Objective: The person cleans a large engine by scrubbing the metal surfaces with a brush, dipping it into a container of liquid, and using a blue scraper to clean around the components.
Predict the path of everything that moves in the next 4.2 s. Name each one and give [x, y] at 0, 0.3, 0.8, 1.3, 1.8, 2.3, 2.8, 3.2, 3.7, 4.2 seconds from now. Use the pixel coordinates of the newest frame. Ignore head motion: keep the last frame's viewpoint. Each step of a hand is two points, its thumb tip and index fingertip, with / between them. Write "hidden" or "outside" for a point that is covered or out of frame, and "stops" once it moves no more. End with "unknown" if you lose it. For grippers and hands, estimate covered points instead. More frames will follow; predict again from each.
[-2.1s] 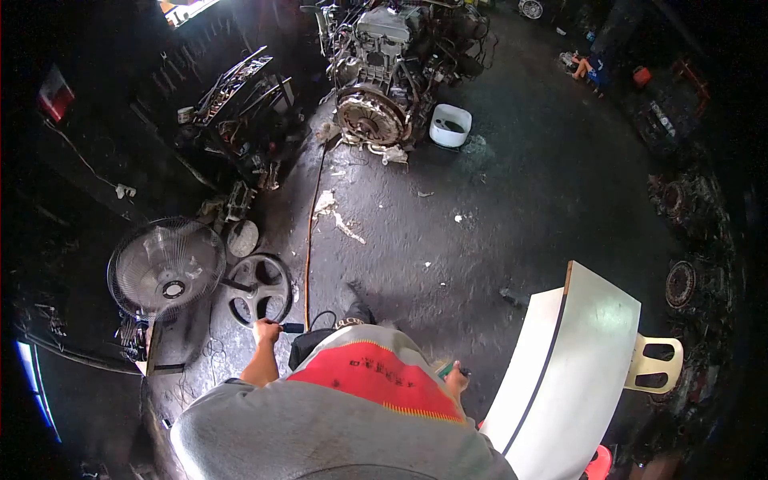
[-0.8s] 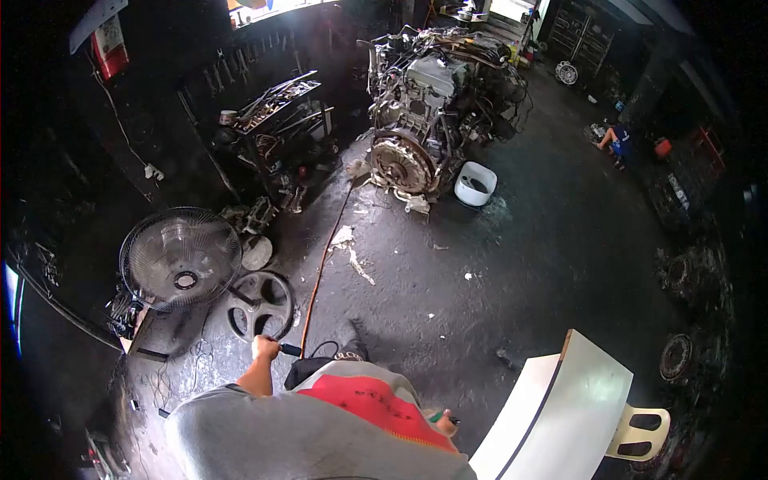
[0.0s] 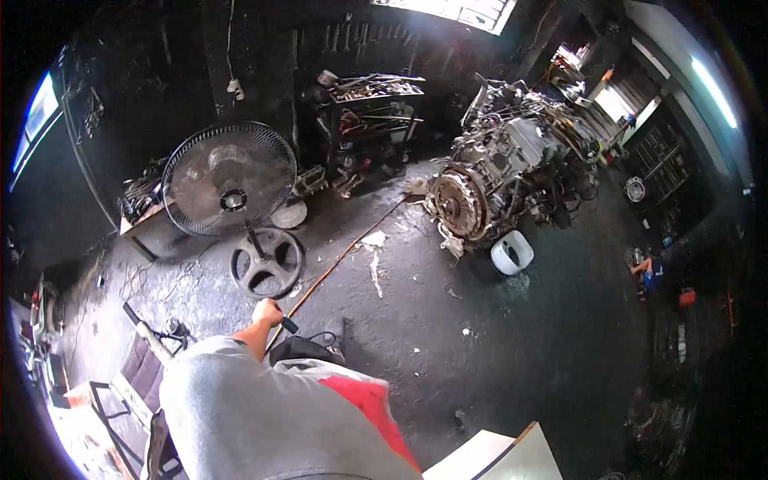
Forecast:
green-handled paintbrush: hidden hidden [386, 440] [372, 449] [352, 472] [304, 443] [312, 399] [350, 407] [508, 415] hidden
blue scraper: [287, 323] [286, 330] [282, 320] [304, 300] hidden hidden hidden hidden hidden [504, 267]
left hand: [277, 312]/[278, 310] [278, 319]/[278, 318] [283, 306]/[280, 305] [305, 287]/[305, 286] [380, 283]/[379, 280] [450, 307]/[450, 304] [475, 315]/[475, 312] [483, 297]/[481, 293] [462, 264]/[458, 259] [505, 257]/[501, 257]
right hand: [398, 431]/[394, 441] [403, 430]/[395, 437] [402, 438]/[395, 445] [386, 451]/[375, 459] [361, 474]/[349, 476] [312, 447]/[300, 441] [321, 407]/[306, 398] [360, 410]/[344, 405] [515, 413]/[504, 421] [504, 394]/[496, 404]

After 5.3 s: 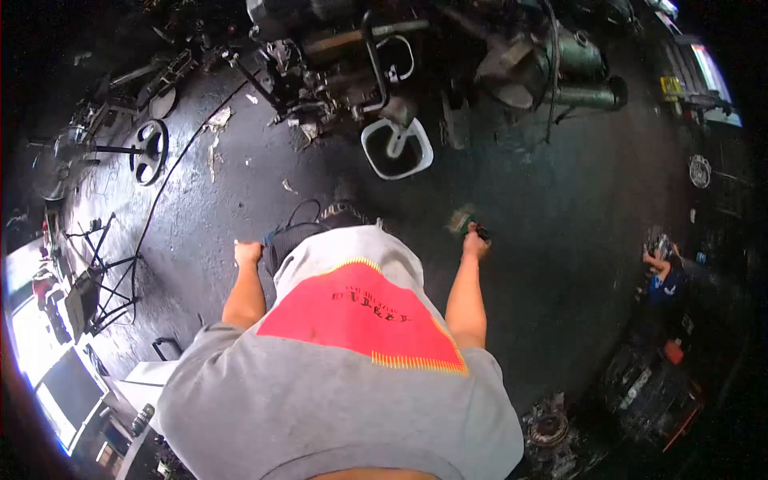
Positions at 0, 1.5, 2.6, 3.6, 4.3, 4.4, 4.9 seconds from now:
green-handled paintbrush: [468, 224] [422, 155] [402, 78] [481, 178] [523, 210] [520, 192] [524, 163]
blue scraper: [269, 238] [416, 334] [385, 329] [380, 333] [366, 287] [383, 290] [398, 297]
left hand: [258, 241]/[252, 242] [423, 342]/[422, 339] [391, 336]/[392, 333] [385, 339]/[386, 342] [364, 293]/[368, 293] [378, 295]/[383, 293] [398, 301]/[402, 300]
right hand: [473, 221]/[476, 229] [436, 158]/[431, 150] [417, 97]/[413, 88] [480, 180]/[481, 175] [523, 212]/[525, 211] [523, 193]/[525, 191] [526, 166]/[528, 163]

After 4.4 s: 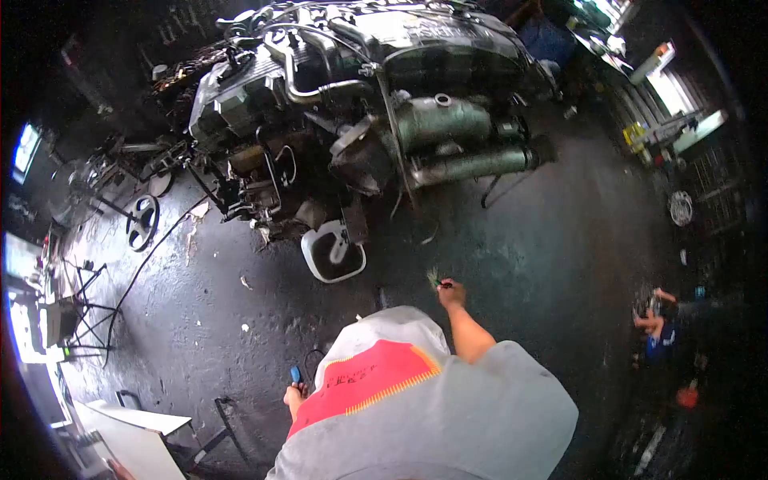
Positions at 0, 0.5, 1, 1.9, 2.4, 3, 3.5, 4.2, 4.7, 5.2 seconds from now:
green-handled paintbrush: [437, 282] [435, 251] [412, 284] [434, 264] [402, 267] [414, 256] [423, 247] [372, 281] [331, 279] [316, 294]
blue scraper: [295, 377] [316, 388] [280, 392] [363, 396] [342, 416] [305, 388] [358, 389] [261, 415] [427, 453] [441, 431]
white plastic container: [334, 251] [334, 251] [334, 251] [334, 251] [334, 251] [334, 251] [334, 251] [334, 251] [334, 251] [300, 272]
left hand: [290, 380]/[294, 379] [315, 392]/[321, 392] [283, 399]/[285, 405] [365, 404]/[369, 405] [348, 422]/[351, 420] [313, 397]/[316, 395] [364, 396]/[366, 397] [266, 426]/[268, 426] [428, 458]/[430, 458] [447, 436]/[448, 436]
right hand: [439, 283]/[443, 281] [438, 254]/[440, 251] [415, 282]/[417, 278] [438, 260]/[436, 256] [405, 268]/[402, 264] [416, 257]/[418, 257] [427, 247]/[426, 244] [378, 281]/[381, 274] [335, 282]/[332, 277] [317, 295]/[314, 292]

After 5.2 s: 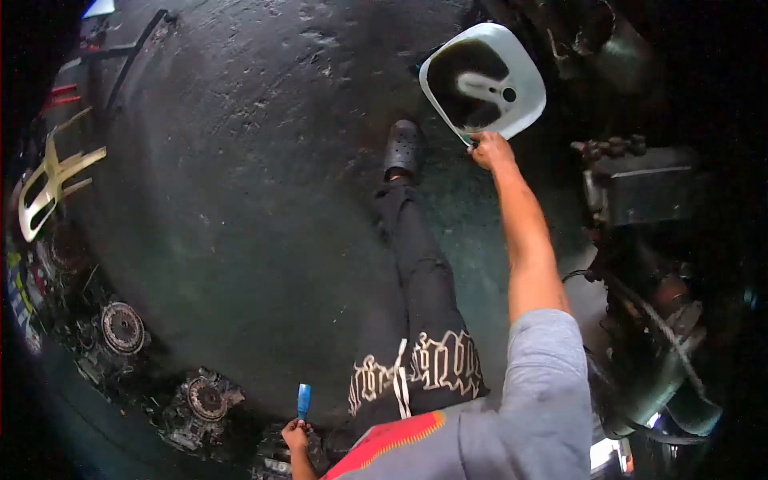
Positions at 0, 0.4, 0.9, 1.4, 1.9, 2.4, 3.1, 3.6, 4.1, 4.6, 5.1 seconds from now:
green-handled paintbrush: [469, 139] [427, 106] [402, 117] [385, 88] [374, 101] [385, 130] [417, 75] [413, 100] [555, 194] hidden hidden
blue scraper: [302, 403] [334, 400] [361, 402] [349, 406] [350, 405] [355, 404] [354, 410] [344, 407] [324, 404] [276, 378] [308, 403]
white plastic container: [482, 84] [439, 55] [410, 66] [381, 44] [385, 55] [396, 85] [419, 96] stops
left hand: [303, 418]/[303, 417] [330, 413]/[331, 412] [355, 415]/[356, 415] [341, 419]/[344, 419] [346, 420]/[347, 419] [350, 418]/[352, 416] [348, 422]/[348, 424] [339, 419]/[340, 419] [312, 402]/[315, 404] [273, 383]/[278, 386] [292, 417]/[298, 418]
right hand: [469, 143]/[470, 134] [429, 109]/[429, 98] [402, 122]/[403, 112] [389, 95]/[388, 86] [371, 104]/[377, 91] [382, 131]/[386, 120] [416, 82]/[423, 73] [419, 101]/[426, 97] [585, 225]/[588, 220] unknown

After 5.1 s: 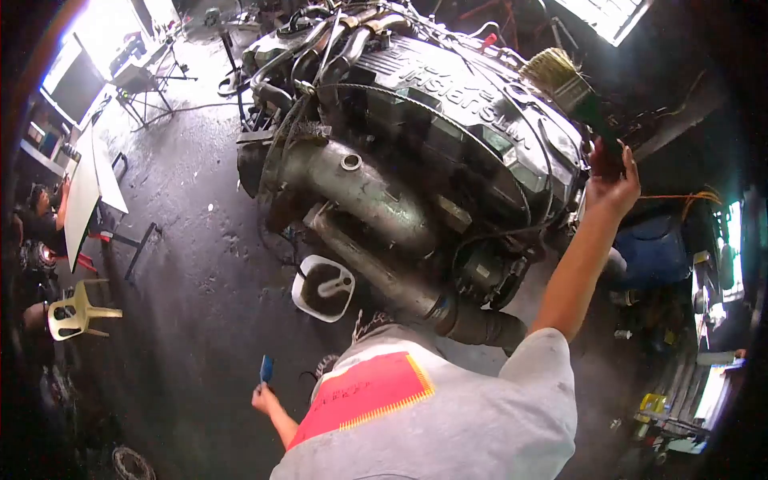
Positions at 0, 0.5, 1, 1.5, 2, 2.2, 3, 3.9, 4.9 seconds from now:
green-handled paintbrush: [578, 102] [554, 205] [589, 303] [610, 279] [608, 294] [606, 299] [609, 287] [609, 316] [607, 310]
blue scraper: [265, 372] [241, 275] [434, 266] [504, 218] [528, 196] [533, 190] [377, 138] [479, 107] [386, 187]
braided steel cable: [402, 96] [402, 96] [402, 96] [402, 96] [491, 118] [503, 124] [443, 132] [530, 145] [451, 181]
left hand: [260, 379]/[263, 384] [215, 287]/[216, 285] [453, 228]/[453, 229] [550, 222]/[538, 207] [540, 197]/[526, 196] [544, 196]/[532, 198] [438, 125]/[435, 109] [521, 136]/[532, 126] [445, 195]/[453, 176]
right hand: [625, 150]/[617, 140] [574, 259]/[566, 243] [587, 354]/[587, 341] [616, 321]/[615, 309] [618, 332]/[616, 322] [614, 337]/[612, 326] [615, 329]/[613, 318] [602, 362]/[602, 351] [603, 353]/[602, 342]

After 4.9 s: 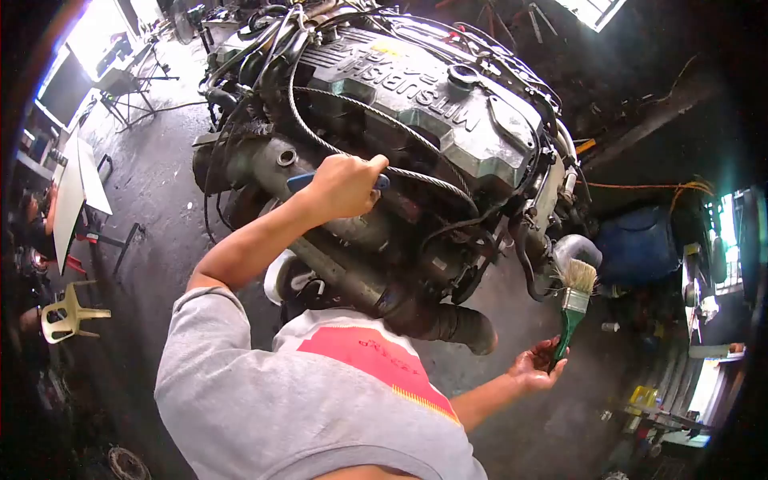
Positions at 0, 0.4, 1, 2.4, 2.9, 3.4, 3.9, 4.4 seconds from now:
green-handled paintbrush: [574, 308] [565, 318] [556, 327] [570, 302] [582, 310] [573, 312] [567, 281] [561, 303]
blue scraper: [307, 181] outside hidden [317, 199] [481, 111] [516, 109] [388, 46] [258, 140]
braided steel cable: [390, 170] [342, 123] [323, 97] [329, 189] [418, 157] stops
thin black rubber hose: [522, 186] [522, 186] [522, 186] [522, 186] [522, 186] [529, 177] [419, 128] [331, 160]
left hand: [370, 185]/[378, 165] [382, 13]/[368, 3] outside [324, 187]/[328, 169] [498, 121]/[498, 94] [535, 149]/[539, 145] [417, 58]/[407, 46] [311, 179]/[306, 160]
right hand: [568, 357]/[567, 344] [557, 366]/[557, 353] [545, 376]/[545, 362] [567, 350]/[566, 338] [579, 351]/[578, 340] [572, 354]/[572, 343] [574, 327]/[572, 316] [560, 352]/[559, 338]

